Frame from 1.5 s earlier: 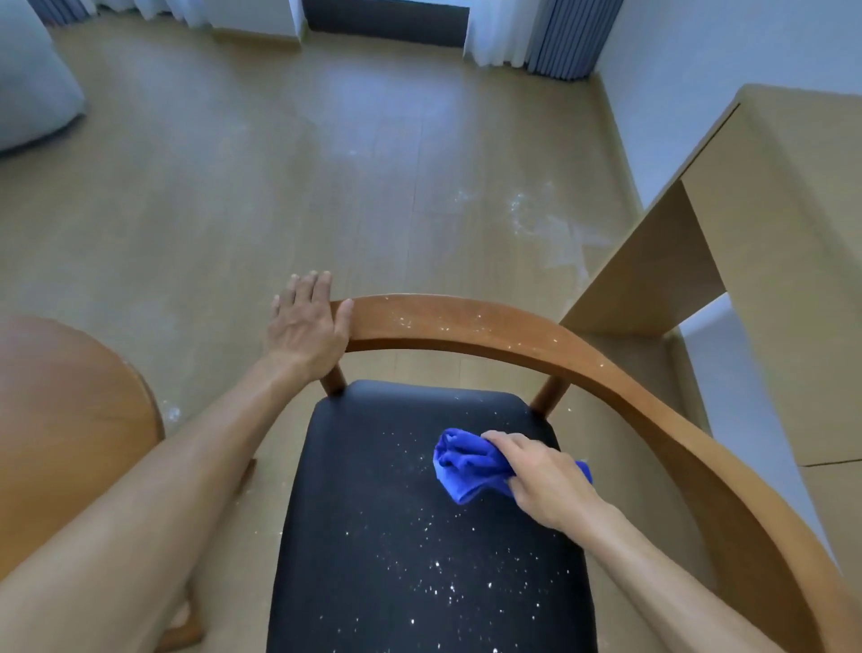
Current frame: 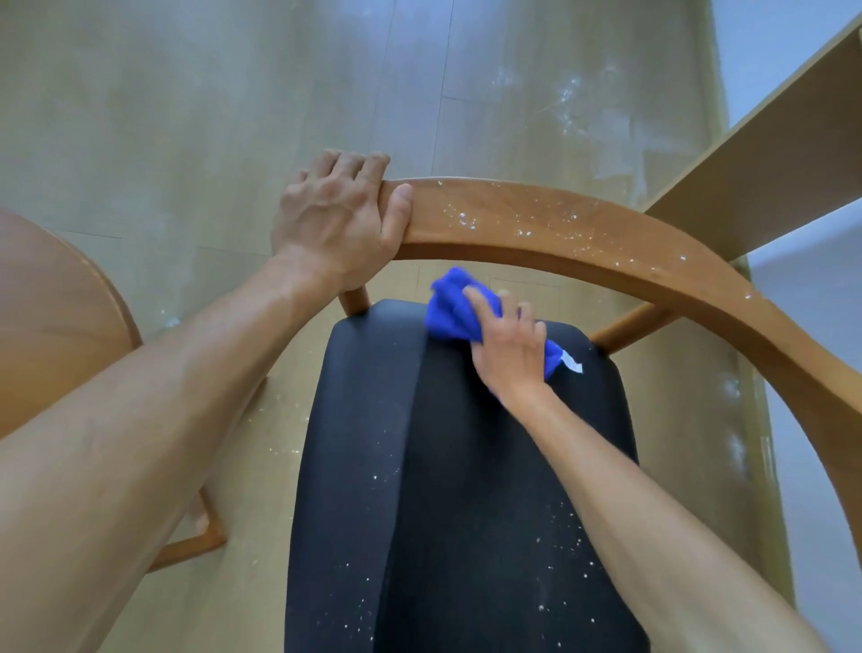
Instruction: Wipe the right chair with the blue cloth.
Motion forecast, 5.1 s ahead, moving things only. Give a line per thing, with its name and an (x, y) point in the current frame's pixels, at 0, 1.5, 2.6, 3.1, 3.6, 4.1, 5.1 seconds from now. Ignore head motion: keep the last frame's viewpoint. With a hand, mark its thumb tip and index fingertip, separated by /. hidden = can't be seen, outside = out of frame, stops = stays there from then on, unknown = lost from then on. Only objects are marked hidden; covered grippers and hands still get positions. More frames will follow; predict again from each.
blue cloth: (471, 320) (486, 326) (568, 430) (595, 395) (564, 577) outside outside
left hand: (400, 184)/(375, 159) (400, 184)/(373, 161) (401, 185)/(374, 159) (399, 179)/(371, 151) (427, 503)/(417, 431) (402, 566)/(403, 460) (369, 560)/(377, 476)
right hand: (490, 338)/(474, 293) (505, 358)/(485, 305) (575, 467)/(571, 407) (604, 424)/(599, 366) (601, 609)/(551, 565) outside outside

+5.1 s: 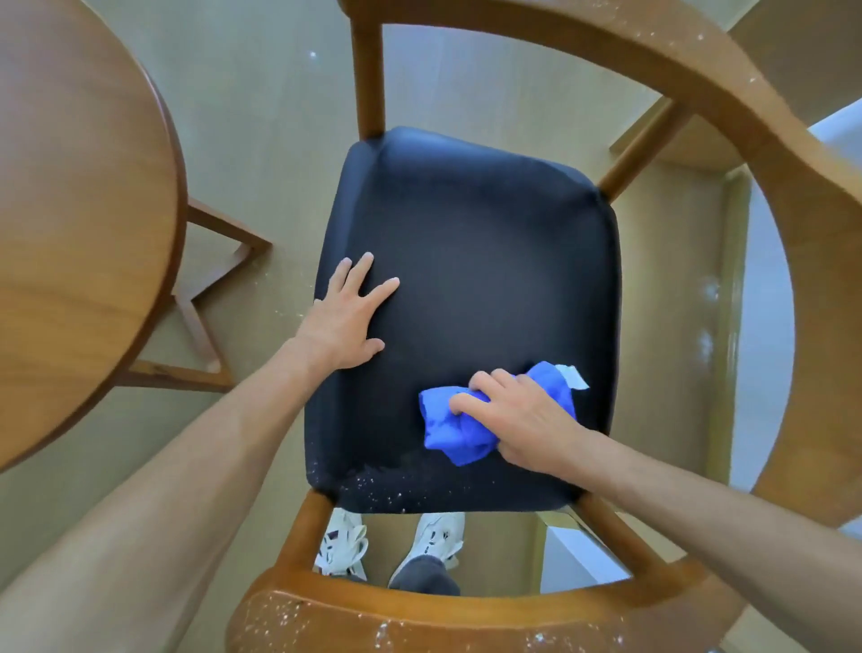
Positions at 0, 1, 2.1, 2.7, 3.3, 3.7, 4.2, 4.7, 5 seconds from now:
blue cloth: (485, 415) (407, 459) (433, 438) (445, 387) (489, 424) (459, 389) (412, 352) (333, 191) (296, 412)
left hand: (381, 343)/(390, 275) (367, 357)/(367, 284) (368, 362)/(367, 286) (384, 357)/(406, 318) (469, 445)/(530, 388) (432, 408)/(466, 357) (411, 393)/(428, 325) (342, 184)/(321, 148) (312, 403)/(308, 367)
right hand: (518, 426)/(470, 408) (392, 466)/(376, 477) (454, 447)/(433, 395) (473, 382)/(441, 329) (548, 340)/(542, 330) (532, 332)/(533, 321) (471, 319)/(486, 290) (471, 318)/(490, 284) (472, 318)/(492, 283)

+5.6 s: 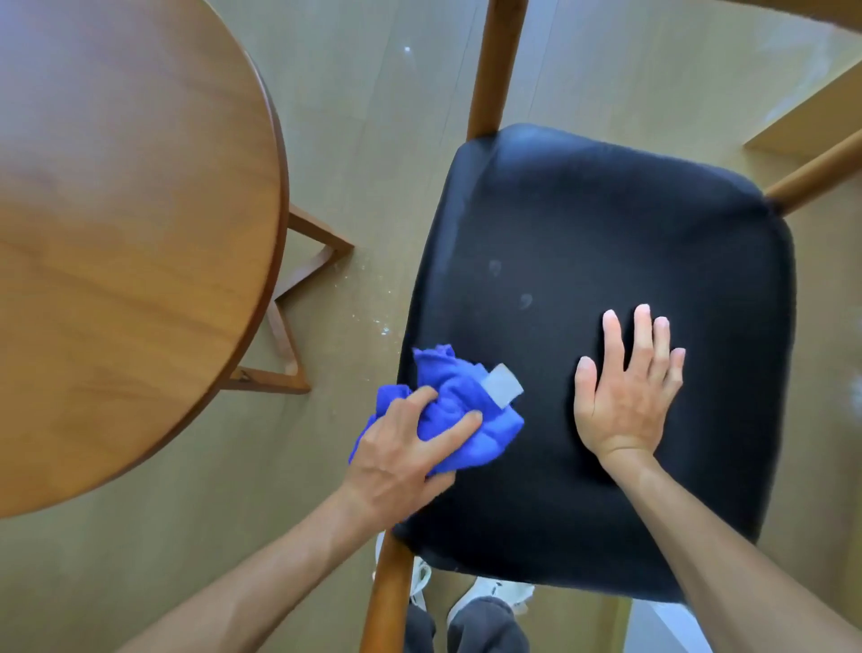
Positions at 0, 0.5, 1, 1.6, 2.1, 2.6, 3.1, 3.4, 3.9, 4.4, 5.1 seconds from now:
blue cloth: (447, 411) (525, 390) (479, 452) (407, 501) (495, 573) (466, 562) (721, 375) (595, 380) (599, 383) outside hidden
left hand: (448, 458)/(471, 412) (519, 409)/(558, 373) (504, 447)/(503, 357) (307, 454)/(321, 422) (315, 438)/(324, 413) (321, 437)/(329, 413) (429, 431)/(444, 382) (437, 426)/(451, 382) (503, 405)/(507, 367) (716, 321)/(723, 179) unknown
right hand: (594, 357)/(620, 316) (590, 354)/(615, 315) (500, 493)/(478, 425) (434, 527)/(396, 478) (541, 591)/(490, 584) (509, 566)/(453, 570) (753, 399)/(706, 347) (622, 382)/(610, 348) (621, 339)/(623, 321) outside unknown

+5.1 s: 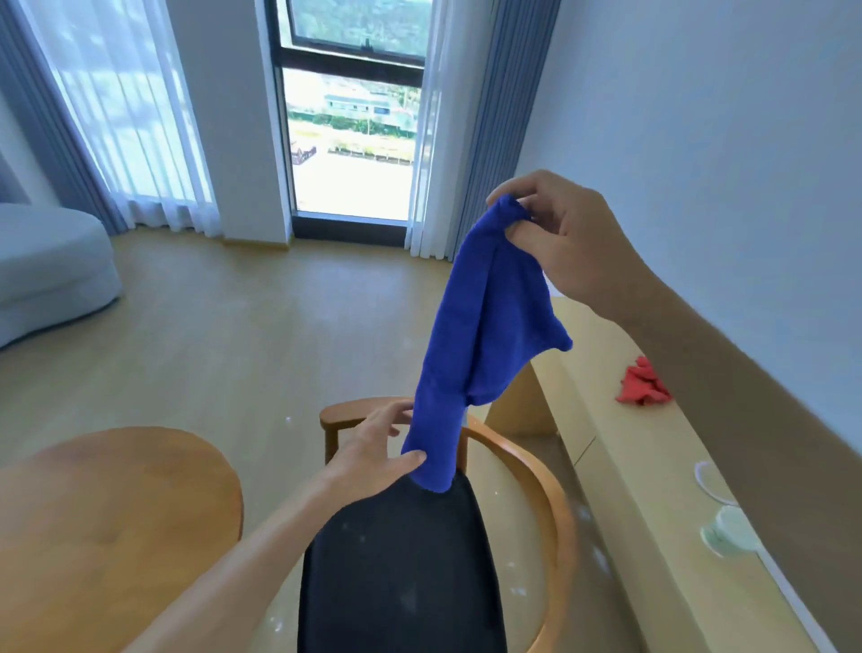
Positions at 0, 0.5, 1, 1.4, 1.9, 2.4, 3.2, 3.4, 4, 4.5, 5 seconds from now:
blue cloth: (482, 330) (474, 383) (420, 377) (400, 431) (403, 456) (420, 463) (453, 412) (463, 398) (437, 384) (432, 404) (432, 398)
left hand: (421, 454)/(424, 412) (340, 352)/(342, 356) (280, 308)/(287, 319) (334, 362)/(332, 361) (286, 408)/(290, 415) (376, 398)/(377, 405) (365, 394)/(373, 381) (401, 417)/(391, 391) (377, 310)/(383, 320) (356, 336)/(363, 348) (345, 323)/(354, 333)
right hand: (515, 223)/(488, 208) (617, 311)/(609, 306) (594, 346)/(590, 343) (483, 362)/(477, 362) (548, 383)/(541, 380) (461, 371)/(457, 382) (470, 342)/(451, 334) (480, 328)/(458, 319) (517, 358)/(502, 348) (498, 367)/(486, 363) (492, 346)/(482, 344)

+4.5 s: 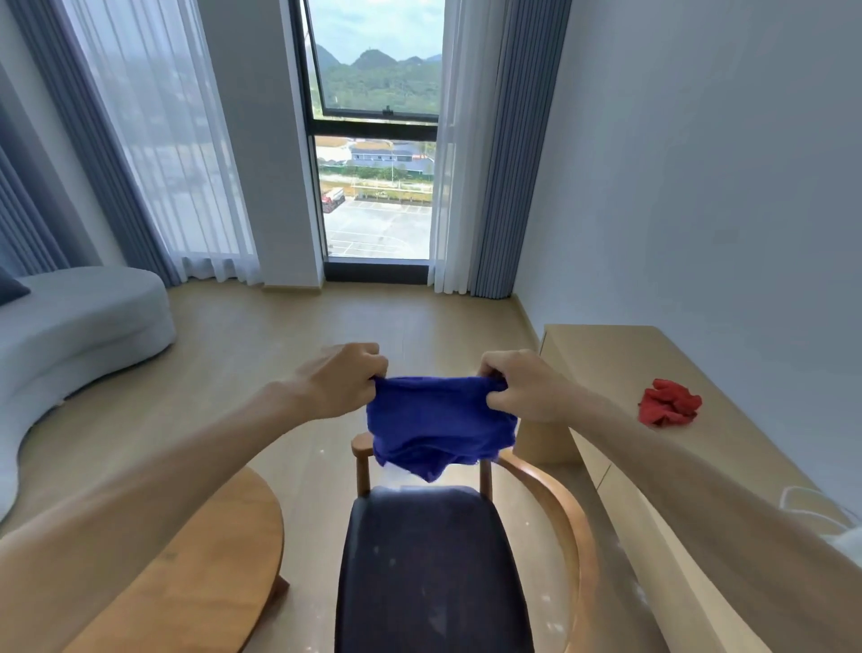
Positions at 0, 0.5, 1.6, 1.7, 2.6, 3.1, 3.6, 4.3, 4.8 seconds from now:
blue cloth: (439, 421) (438, 416) (434, 404) (436, 397) (507, 602) outside outside outside outside
left hand: (376, 367)/(382, 376) (367, 357)/(375, 364) (415, 354)/(431, 355) (417, 350)/(421, 343) (411, 550)/(407, 532) outside outside outside outside
right hand: (494, 389)/(482, 385) (488, 372)/(480, 370) (422, 384)/(436, 347) (440, 370)/(446, 340) (505, 598)/(499, 571) outside (569, 621)/(562, 615) (553, 607)/(556, 607) (549, 606)/(559, 610)

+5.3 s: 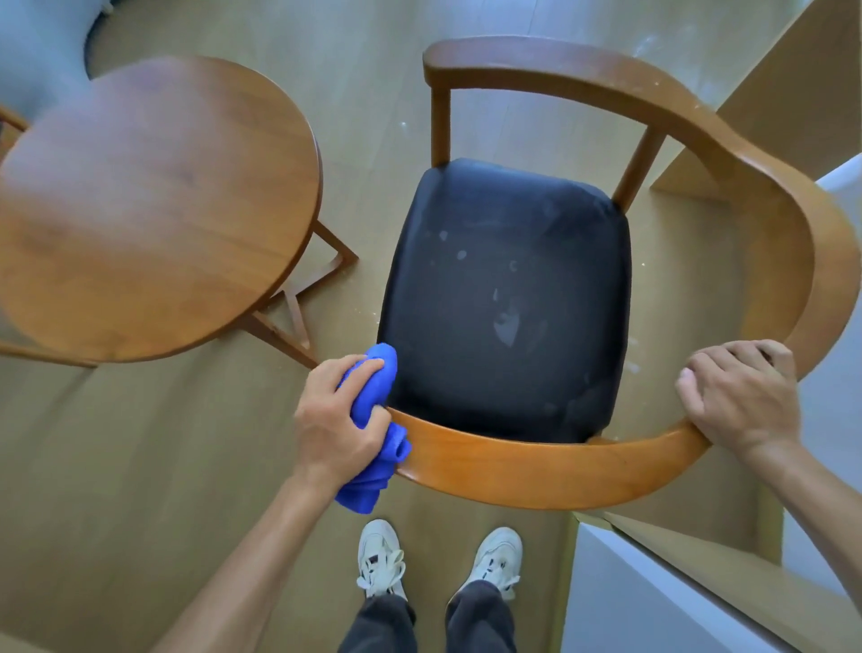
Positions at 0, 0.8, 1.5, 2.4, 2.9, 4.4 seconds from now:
blue cloth: (369, 428) (384, 431) (370, 433) (429, 451) (614, 476) (748, 374)
left hand: (371, 405)/(377, 365) (405, 419)/(404, 383) (387, 415)/(376, 385) (459, 447)/(446, 409) (514, 429)/(502, 389) (451, 410)/(436, 374)
right hand: (699, 358)/(707, 370) (698, 357)/(706, 371) (688, 366)/(694, 365) (687, 366)/(690, 352) (617, 425)/(625, 386) (706, 369)/(724, 348)

